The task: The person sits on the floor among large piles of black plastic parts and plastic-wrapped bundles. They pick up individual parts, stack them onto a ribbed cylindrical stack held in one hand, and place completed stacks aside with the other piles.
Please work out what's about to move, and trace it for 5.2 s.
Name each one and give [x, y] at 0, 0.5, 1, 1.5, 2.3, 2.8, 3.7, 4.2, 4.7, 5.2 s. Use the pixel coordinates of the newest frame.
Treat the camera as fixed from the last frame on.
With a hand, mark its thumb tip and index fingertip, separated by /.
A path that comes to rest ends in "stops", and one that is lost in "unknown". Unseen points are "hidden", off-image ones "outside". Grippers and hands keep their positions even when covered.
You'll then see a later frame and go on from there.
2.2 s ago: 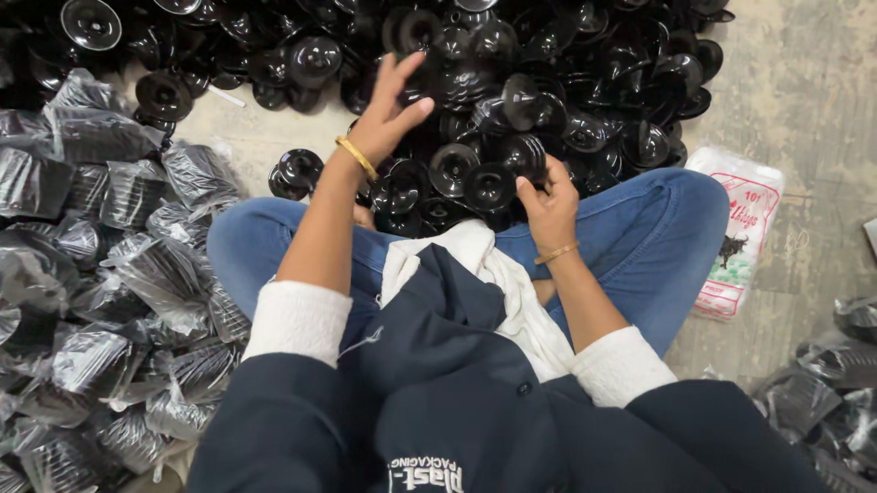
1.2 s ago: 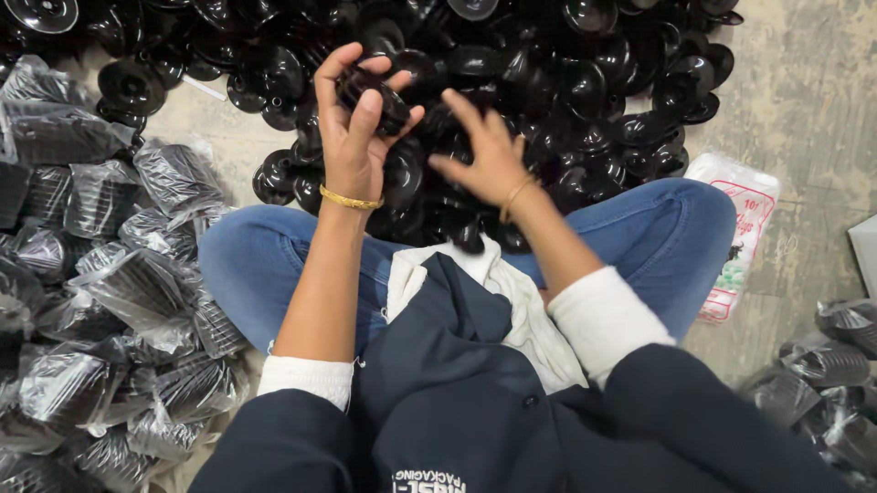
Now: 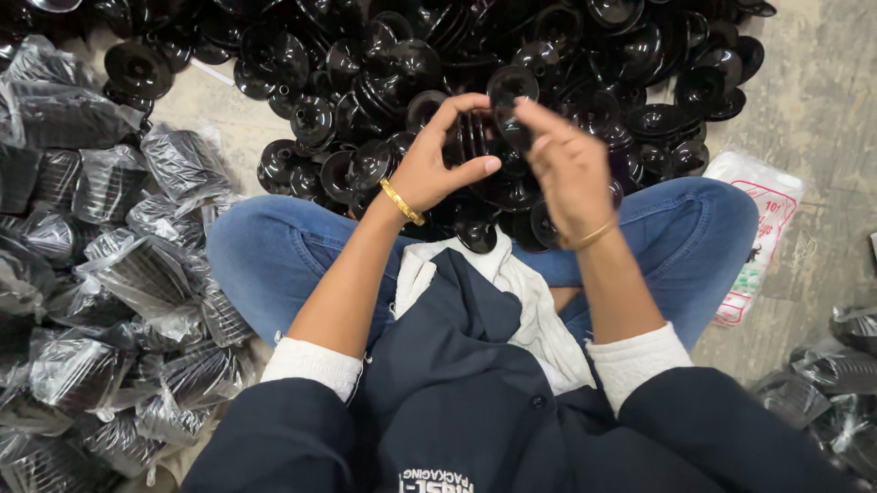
ribbed stack of black plastic discs: [469, 137] [462, 135] [457, 138] [464, 128] [453, 111] [408, 126] [419, 115] [423, 119] stops
left hand: [495, 166]/[488, 102] [482, 149]/[470, 77] [485, 166]/[473, 103] [486, 158]/[470, 81] [477, 131]/[454, 78] [438, 136]/[409, 87] [446, 133]/[417, 84] [450, 139]/[422, 88] stops
right hand: [537, 142]/[526, 111] [502, 153]/[496, 126] [554, 90]/[584, 75] [499, 153]/[501, 128] [514, 185]/[520, 144] [509, 173]/[511, 144] stops

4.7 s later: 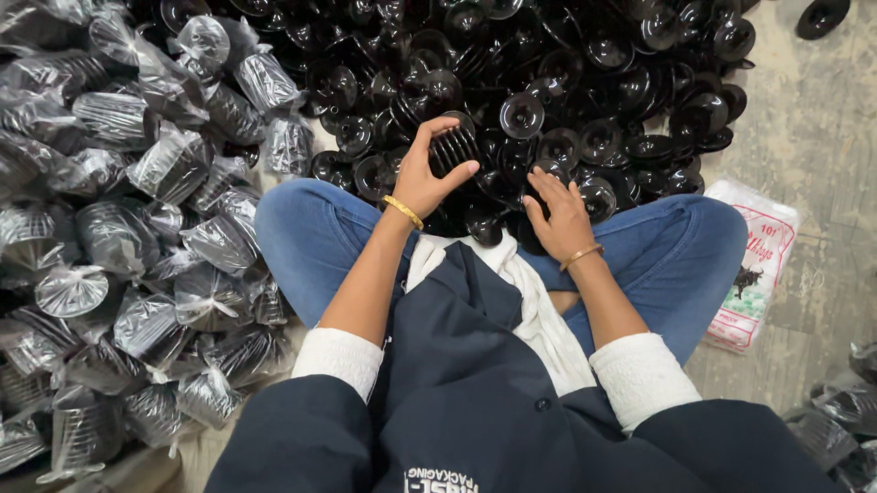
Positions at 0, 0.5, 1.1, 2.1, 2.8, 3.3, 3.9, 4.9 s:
ribbed stack of black plastic discs: [454, 149] [455, 148] [456, 148] [474, 165] [483, 177] [452, 137] [466, 151] [471, 160]
glossy black plastic disc: [521, 115] [521, 115] [521, 115] [521, 115] [521, 115] [525, 116] [484, 129] hidden
left hand: [476, 165]/[454, 122] [477, 166]/[454, 123] [477, 165]/[455, 120] [495, 196]/[477, 134] [495, 200]/[482, 143] [474, 153]/[458, 104] [466, 151]/[469, 112] [470, 152]/[476, 124]
right hand: [527, 200]/[530, 175] [529, 201]/[532, 177] [529, 201]/[532, 176] [499, 175]/[500, 143] [484, 189]/[502, 154] [520, 133]/[524, 120] [509, 159]/[499, 141] [570, 153]/[582, 147]

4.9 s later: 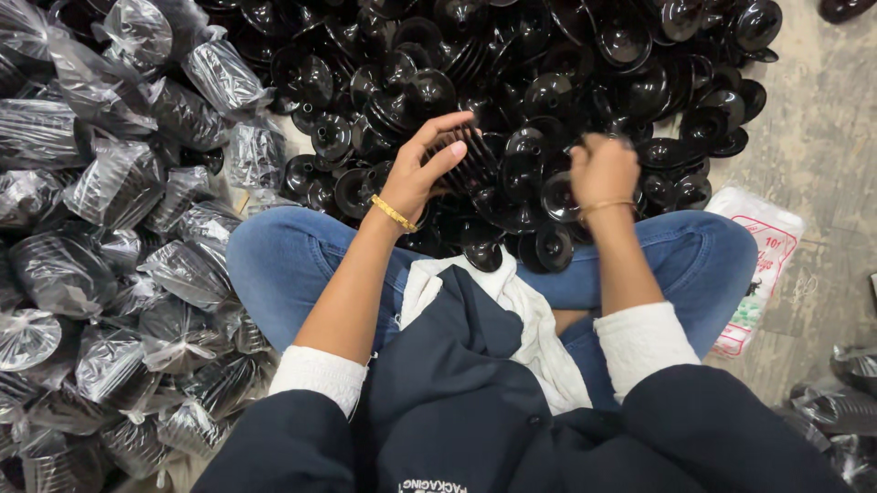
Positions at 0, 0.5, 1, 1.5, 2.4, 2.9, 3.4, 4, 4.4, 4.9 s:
ribbed stack of black plastic discs: [463, 159] [472, 168] [477, 167] [471, 169] [485, 163] [498, 164] [746, 162] [716, 165] hidden hidden
short stack of black plastic discs: hidden hidden hidden hidden hidden hidden hidden hidden [674, 119] [483, 168]
left hand: [462, 150]/[468, 117] [458, 148]/[479, 119] [465, 150]/[483, 123] [458, 147]/[482, 125] [462, 138]/[488, 128] [446, 132]/[491, 131] [393, 121]/[433, 114] [390, 126]/[431, 117] [410, 120]/[445, 109] [469, 158]/[469, 111]
right hand: [568, 145]/[581, 138] [514, 197]/[494, 152] [535, 156]/[536, 139] [515, 196]/[502, 161] [525, 171]/[522, 145] [482, 211]/[502, 142] [749, 155]/[770, 153] [729, 110]/[785, 90] [644, 134]/[673, 104] [508, 175]/[506, 156]

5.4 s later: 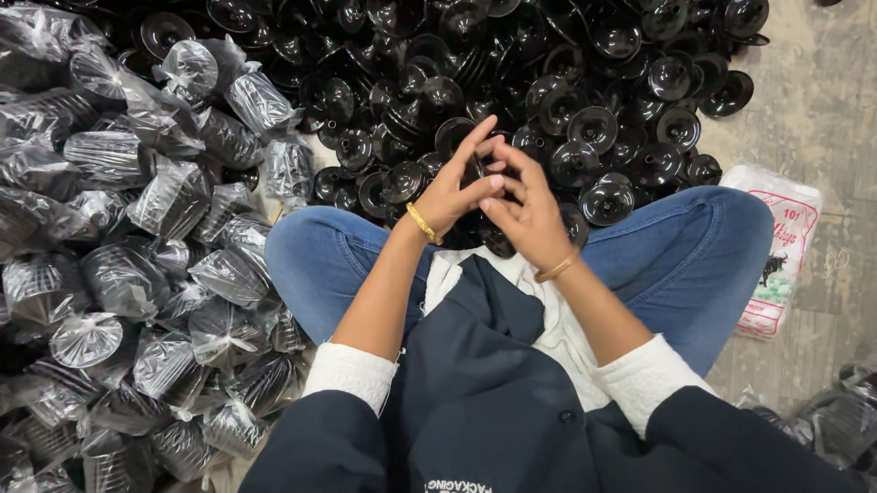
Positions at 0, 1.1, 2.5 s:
short stack of black plastic discs: [482, 171] [476, 156] [469, 159]
left hand: [496, 182]/[488, 119] [473, 148]/[470, 124] [489, 167]/[478, 125]
right hand: [485, 207]/[493, 154] [504, 146]/[489, 131] [494, 191]/[491, 158]

